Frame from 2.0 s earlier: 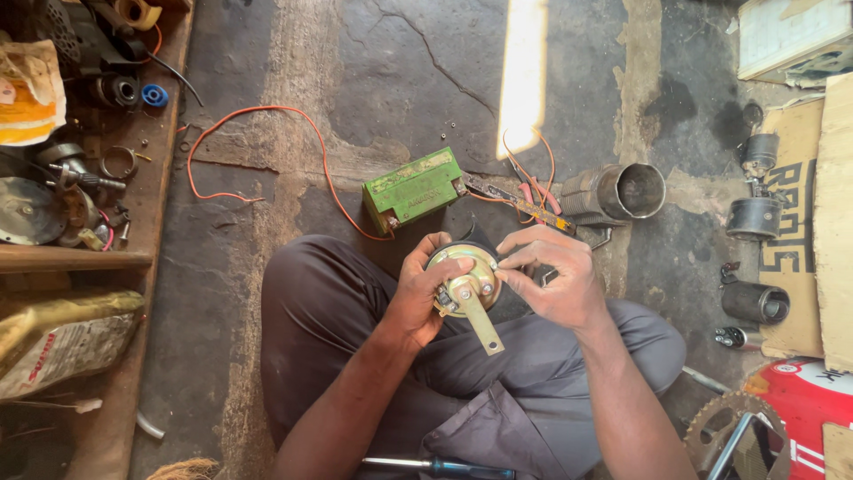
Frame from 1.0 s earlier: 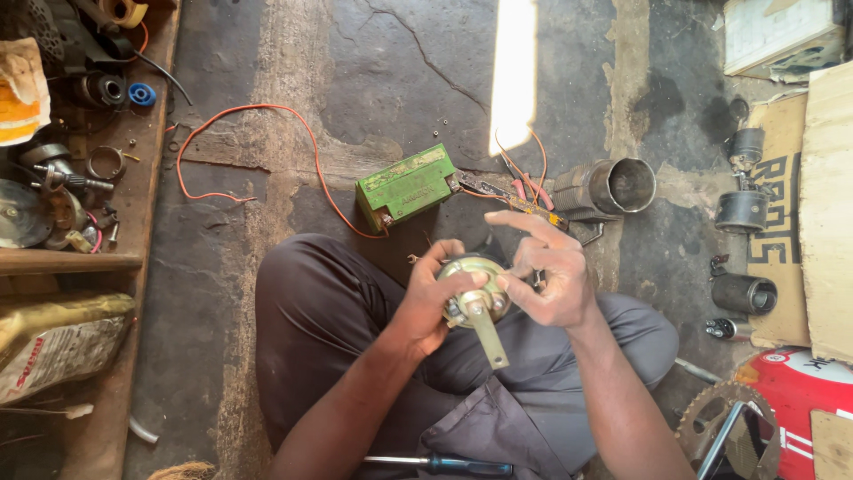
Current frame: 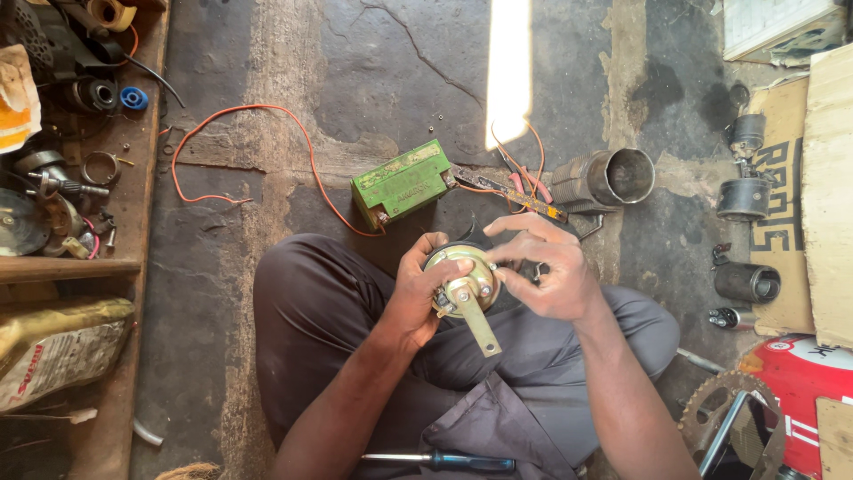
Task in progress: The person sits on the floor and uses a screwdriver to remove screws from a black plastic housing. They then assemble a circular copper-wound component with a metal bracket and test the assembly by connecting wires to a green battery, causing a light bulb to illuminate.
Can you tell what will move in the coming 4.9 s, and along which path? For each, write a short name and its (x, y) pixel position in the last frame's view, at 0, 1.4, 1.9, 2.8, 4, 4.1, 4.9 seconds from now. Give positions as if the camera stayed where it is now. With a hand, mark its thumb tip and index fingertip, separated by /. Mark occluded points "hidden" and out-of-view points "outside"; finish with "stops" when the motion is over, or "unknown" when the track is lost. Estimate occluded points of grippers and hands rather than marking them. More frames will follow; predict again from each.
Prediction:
round horn with metal bracket: (461, 280) (461, 279) (460, 277) (459, 278) (382, 208) (383, 207) (405, 202)
left hand: (462, 263)/(449, 246) (462, 263)/(452, 247) (460, 263)/(449, 245) (460, 263)/(448, 244) (354, 212)/(365, 193) (355, 211)/(360, 189) (388, 218)/(385, 191)
right hand: (502, 278)/(492, 258) (501, 273)/(501, 264) (504, 269)/(499, 237) (505, 270)/(502, 224) (448, 114)/(449, 108) (447, 112)/(448, 110) (485, 209)/(484, 198)

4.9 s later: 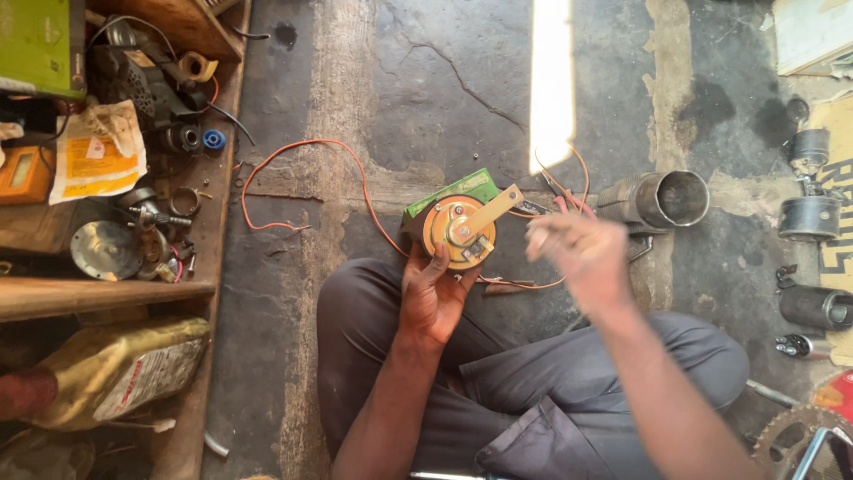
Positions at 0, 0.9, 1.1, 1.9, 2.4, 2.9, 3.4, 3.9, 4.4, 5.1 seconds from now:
round horn with metal bracket: (457, 231) (466, 235) (466, 233) (412, 220) (418, 219) (455, 234) (478, 251) (478, 246) (476, 244) (464, 241)
small metal nut: (476, 156) (476, 156) (476, 156) (476, 156) (483, 185) (493, 222) (507, 275) (506, 271) (506, 269) hidden
left hand: (442, 246)/(437, 220) (462, 256)/(444, 223) (460, 256)/(445, 224) (404, 239)/(394, 211) (415, 239)/(397, 210) (451, 252)/(433, 215) (475, 273)/(461, 233) (476, 272)/(456, 232) (473, 270)/(453, 232) (462, 264)/(442, 225)
right hand: (535, 237)/(534, 226) (495, 260)/(500, 249) (495, 258)/(501, 252) (517, 152)/(517, 149) (480, 155)/(477, 149) (536, 207)/(530, 195) (511, 277)/(515, 268) (510, 275)/(514, 268) (509, 275)/(515, 267) (509, 300)/(542, 246)

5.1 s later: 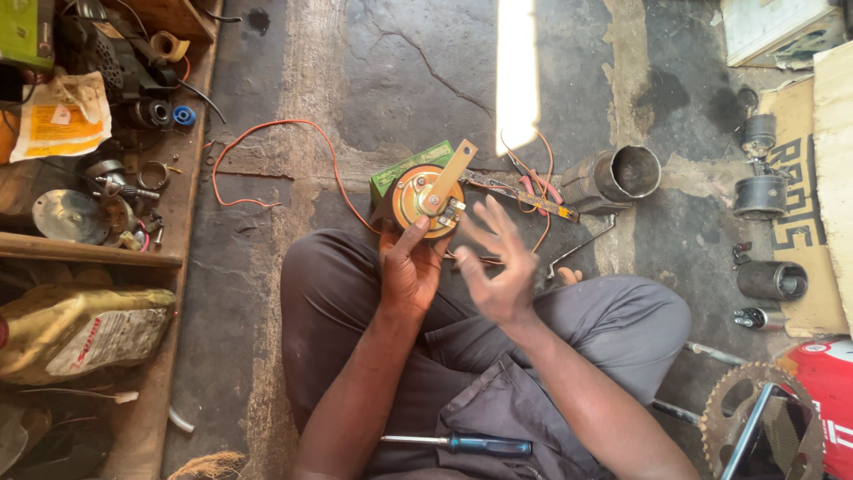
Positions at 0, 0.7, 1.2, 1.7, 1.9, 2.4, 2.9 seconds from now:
round horn with metal bracket: (426, 201) (424, 201) (412, 197) (416, 195) (411, 195) (415, 194) (419, 198)
small open-end wrench: (453, 256) (453, 256) (453, 256) (458, 248) (460, 244) (467, 233) (466, 233)
left hand: (424, 221)/(406, 188) (421, 220)/(412, 190) (399, 213)/(393, 189) (404, 210)/(394, 187) (398, 209)/(395, 190) (406, 209)/(395, 184) (409, 210)/(403, 186)
right hand: (468, 251)/(498, 199) (465, 248)/(480, 196) (460, 263)/(455, 258) (438, 258)/(437, 254) (449, 253)/(445, 247) (474, 238)/(461, 227) (476, 239)/(462, 231)

